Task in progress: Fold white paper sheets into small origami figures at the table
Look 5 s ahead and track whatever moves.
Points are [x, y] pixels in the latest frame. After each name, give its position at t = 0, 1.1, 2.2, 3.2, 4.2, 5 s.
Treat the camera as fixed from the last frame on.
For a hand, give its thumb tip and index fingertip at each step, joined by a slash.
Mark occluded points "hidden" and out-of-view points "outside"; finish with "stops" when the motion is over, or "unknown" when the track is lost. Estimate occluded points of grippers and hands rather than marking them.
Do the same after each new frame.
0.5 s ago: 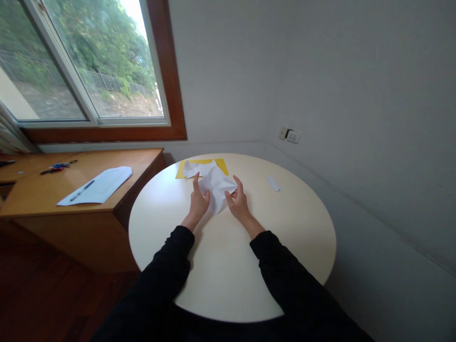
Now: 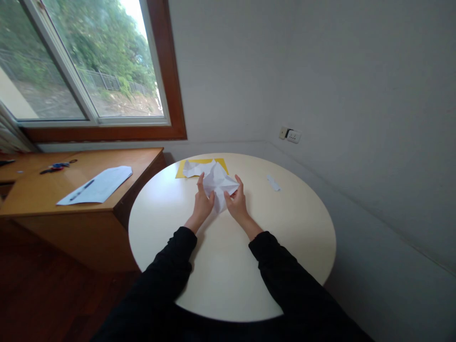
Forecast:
creased square white origami paper: [219, 186] [224, 185] [224, 186] [221, 192] [218, 192] [214, 202]
left hand: [213, 192]/[203, 174] [218, 198]/[212, 176] [226, 201]/[212, 177] [212, 189]/[210, 185] [207, 190]/[205, 182] [205, 193]/[203, 193]

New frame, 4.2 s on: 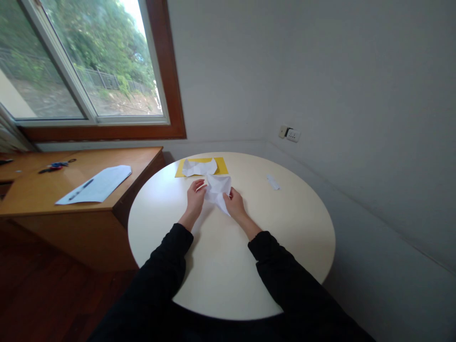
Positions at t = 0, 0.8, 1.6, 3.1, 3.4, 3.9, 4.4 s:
creased square white origami paper: [217, 191] [214, 201] [209, 187] [212, 193] [210, 193] stops
left hand: [206, 189]/[204, 181] [204, 192]/[203, 192] [193, 188]/[193, 185] [197, 193]/[198, 189] [195, 192]/[197, 191] [195, 191]/[197, 191] [193, 192]/[193, 193]

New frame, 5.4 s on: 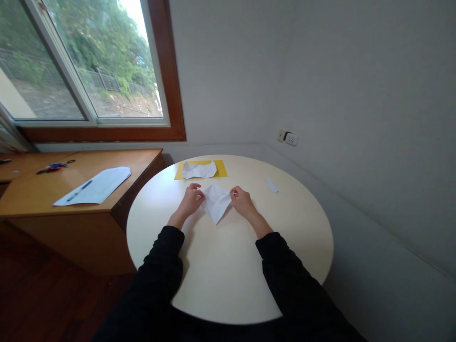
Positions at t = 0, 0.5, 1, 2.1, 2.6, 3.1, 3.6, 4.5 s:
creased square white origami paper: [217, 202] [218, 203] [220, 197] [217, 191] [211, 196] [208, 193] [210, 193] [217, 202]
left hand: [203, 198]/[204, 200] [209, 197]/[212, 198] [210, 191]/[208, 191] [189, 179]/[195, 180] [200, 192]/[195, 182] [194, 190]/[191, 183] [195, 190]/[190, 182] [212, 194]/[208, 188]
right hand: [232, 194]/[229, 194] [229, 193]/[225, 192] [232, 187]/[233, 187] [220, 200]/[222, 193] [224, 198]/[225, 188] [228, 195]/[226, 192] [229, 195]/[227, 191] [225, 195]/[226, 182]

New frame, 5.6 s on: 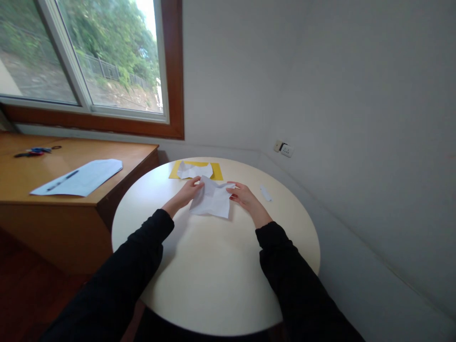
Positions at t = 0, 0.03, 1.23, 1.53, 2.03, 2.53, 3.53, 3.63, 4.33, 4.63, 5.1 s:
creased square white origami paper: [212, 198] [213, 197] [220, 171] [218, 175] [217, 215] [218, 220] [213, 221] [217, 221] [224, 220] [226, 221] [221, 223]
left hand: [205, 183]/[205, 180] [205, 183]/[205, 180] [209, 169]/[211, 173] [206, 174]/[209, 178] [197, 207]/[208, 204] [213, 239]/[217, 222] [206, 225]/[206, 211] [203, 219]/[201, 206] [221, 237]/[221, 220] [212, 227]/[211, 212] [209, 226]/[208, 215]
right hand: [226, 189]/[227, 182] [226, 188]/[227, 182] [232, 171]/[236, 166] [233, 181]/[232, 173] [233, 212]/[227, 209] [229, 212]/[218, 204] [219, 221]/[219, 209] [224, 218]/[224, 208] [223, 219]/[222, 208] [231, 219]/[231, 209] [240, 217]/[237, 215]

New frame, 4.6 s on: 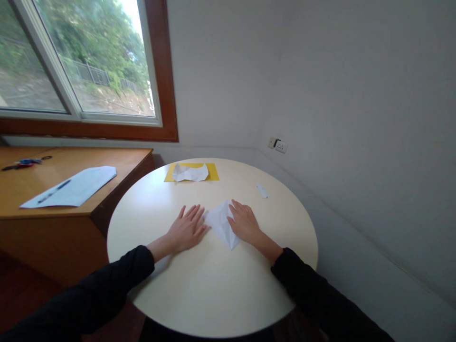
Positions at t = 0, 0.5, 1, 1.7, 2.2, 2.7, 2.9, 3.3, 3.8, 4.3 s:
left hand: [208, 228]/[207, 213] [205, 227]/[204, 216] [208, 227]/[209, 217] [206, 224]/[209, 218] [204, 220]/[207, 223] [204, 218]/[204, 221] [203, 220]/[205, 221] [202, 217]/[204, 220] [204, 213]/[205, 217] [204, 212]/[204, 214]
right hand: [228, 218]/[228, 208] [237, 216]/[233, 214] [224, 223]/[220, 214] [223, 222]/[220, 214] [221, 222]/[220, 218] [223, 218]/[223, 219] [224, 217]/[224, 218] [224, 217]/[224, 218] [224, 213]/[224, 214] [225, 210]/[226, 210]

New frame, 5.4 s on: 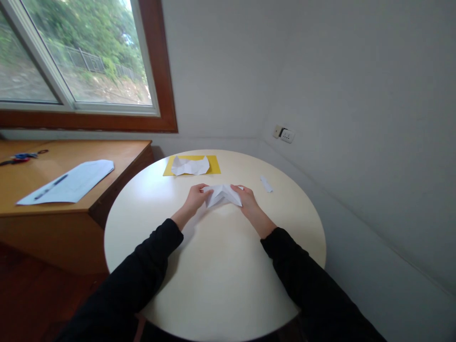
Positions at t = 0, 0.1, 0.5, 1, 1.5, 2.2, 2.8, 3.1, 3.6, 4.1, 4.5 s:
creased square white origami paper: [223, 195] [223, 191] [220, 179] [214, 173] [215, 175] [217, 176] [218, 177] [219, 177] [217, 173] stops
left hand: [214, 191]/[213, 192] [215, 188]/[213, 187] [211, 175]/[210, 172] [208, 170]/[208, 172] [207, 169]/[207, 172] [212, 172]/[212, 173] [214, 171]/[213, 174] [215, 175]/[214, 174] [210, 169]/[210, 170] [216, 172]/[215, 173] [212, 169]/[213, 171]
right hand: [230, 186]/[232, 188] [230, 183]/[232, 186] [227, 169]/[227, 167] [217, 178]/[216, 164] [217, 174]/[216, 167] [219, 168]/[218, 170] [218, 171]/[218, 167] [219, 170]/[218, 168] [226, 164]/[225, 166] stops

